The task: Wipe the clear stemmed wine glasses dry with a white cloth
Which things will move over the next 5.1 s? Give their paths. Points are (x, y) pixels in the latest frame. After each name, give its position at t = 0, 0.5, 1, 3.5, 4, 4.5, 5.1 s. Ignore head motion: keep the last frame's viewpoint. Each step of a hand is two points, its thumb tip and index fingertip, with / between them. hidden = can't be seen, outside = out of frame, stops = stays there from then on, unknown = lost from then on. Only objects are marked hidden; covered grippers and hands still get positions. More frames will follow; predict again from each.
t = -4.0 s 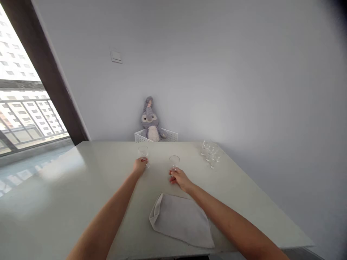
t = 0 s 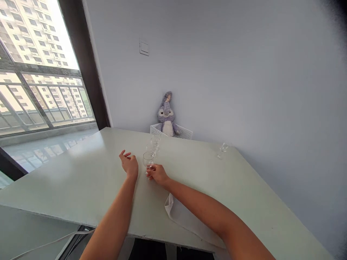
white cloth: (187, 219) (187, 219) (187, 219) (194, 146) (246, 164) (207, 161) (208, 188)
clear stemmed wine glass: (222, 150) (222, 150) hidden (143, 176) stops

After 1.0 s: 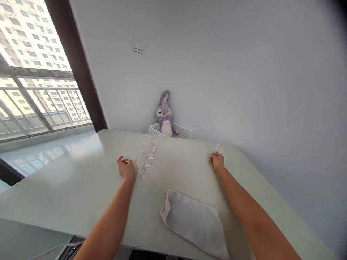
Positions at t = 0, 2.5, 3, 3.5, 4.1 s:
white cloth: (194, 222) (193, 146) (246, 164) (206, 161) (207, 190)

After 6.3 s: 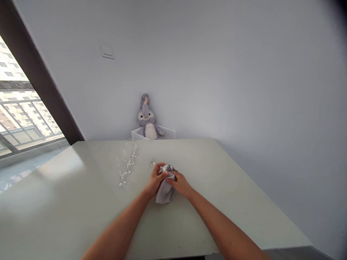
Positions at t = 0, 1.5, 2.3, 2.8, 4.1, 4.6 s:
white cloth: (165, 186) (165, 187) (167, 187) (173, 181) (172, 175) (173, 178)
clear stemmed wine glass: (162, 169) (160, 173) (161, 169) (164, 168) (174, 165) (174, 163)
right hand: (168, 179)/(165, 174) (168, 181)/(166, 179) (169, 180)/(167, 178) (177, 173)/(173, 172) (183, 165)/(174, 165) (174, 173)/(171, 174)

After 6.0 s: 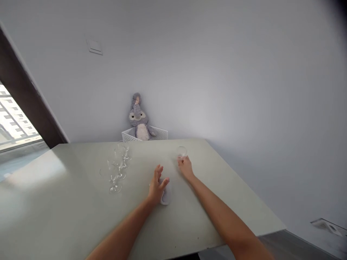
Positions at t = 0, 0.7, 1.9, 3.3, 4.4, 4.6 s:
white cloth: (166, 194) (166, 194) (178, 186) (160, 185) (168, 180) (169, 184)
clear stemmed wine glass: hidden hidden (109, 178) (156, 173) (163, 171) (164, 175)
clear stemmed wine glass: (182, 154) hidden (189, 147) stops
left hand: (167, 178)/(161, 166) (161, 173)/(160, 167) (102, 183)/(110, 180) (157, 169)/(162, 167) (160, 173)/(160, 166) (162, 178)/(162, 172)

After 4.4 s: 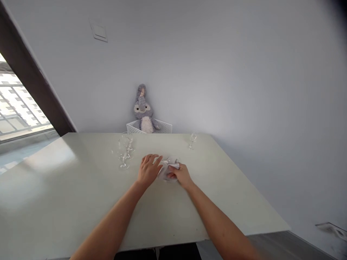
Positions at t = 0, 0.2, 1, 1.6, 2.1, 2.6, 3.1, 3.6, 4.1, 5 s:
white cloth: (170, 172) (170, 176) (169, 163) (169, 157) (166, 171) (163, 162) (170, 163) (153, 176) stops
clear stemmed wine glass: (165, 163) (166, 167) (164, 165) (168, 158) (161, 164) (150, 162) (156, 162) (163, 169) (201, 148) (196, 145)
left hand: (162, 165)/(163, 158) (164, 170)/(165, 164) (159, 170)/(159, 173) (163, 167)/(164, 155) (165, 164)/(160, 155) (148, 156)/(144, 157) (164, 167)/(153, 157) (169, 173)/(158, 159) (169, 170)/(165, 159) (154, 163)/(151, 158)
right hand: (168, 167)/(168, 168) (172, 172)/(170, 172) (168, 169)/(165, 163) (170, 163)/(165, 161) (165, 169)/(166, 173) (161, 177)/(159, 166) (171, 162)/(168, 166) (168, 169)/(169, 163) (196, 152)/(195, 154) (176, 162)/(175, 162)

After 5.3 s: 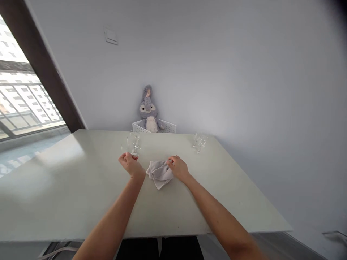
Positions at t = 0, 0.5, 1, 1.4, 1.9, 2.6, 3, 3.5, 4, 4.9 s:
white cloth: (160, 173) (166, 180) (167, 181) (184, 148) (193, 160) (174, 168) (169, 167) (170, 165) (171, 166) (176, 163)
clear stemmed wine glass: (129, 151) (128, 154) (131, 152) (152, 149) (162, 152) (165, 158) (164, 162) (164, 162) (166, 162) (169, 159)
left hand: (128, 155)/(128, 155) (124, 158)/(128, 158) (127, 155)/(131, 157) (148, 149)/(149, 152) (156, 152)/(157, 152) (170, 161)/(170, 153) (166, 158)/(170, 156) (165, 156)/(170, 156) (166, 157)/(171, 157) (164, 160)/(164, 159)
right hand: (168, 162)/(167, 160) (164, 166)/(169, 175) (168, 171)/(171, 170) (189, 152)/(188, 151) (189, 154)/(191, 151) (174, 161)/(170, 159) (167, 169)/(166, 164) (167, 170)/(167, 165) (168, 167)/(168, 163) (178, 162)/(176, 160)

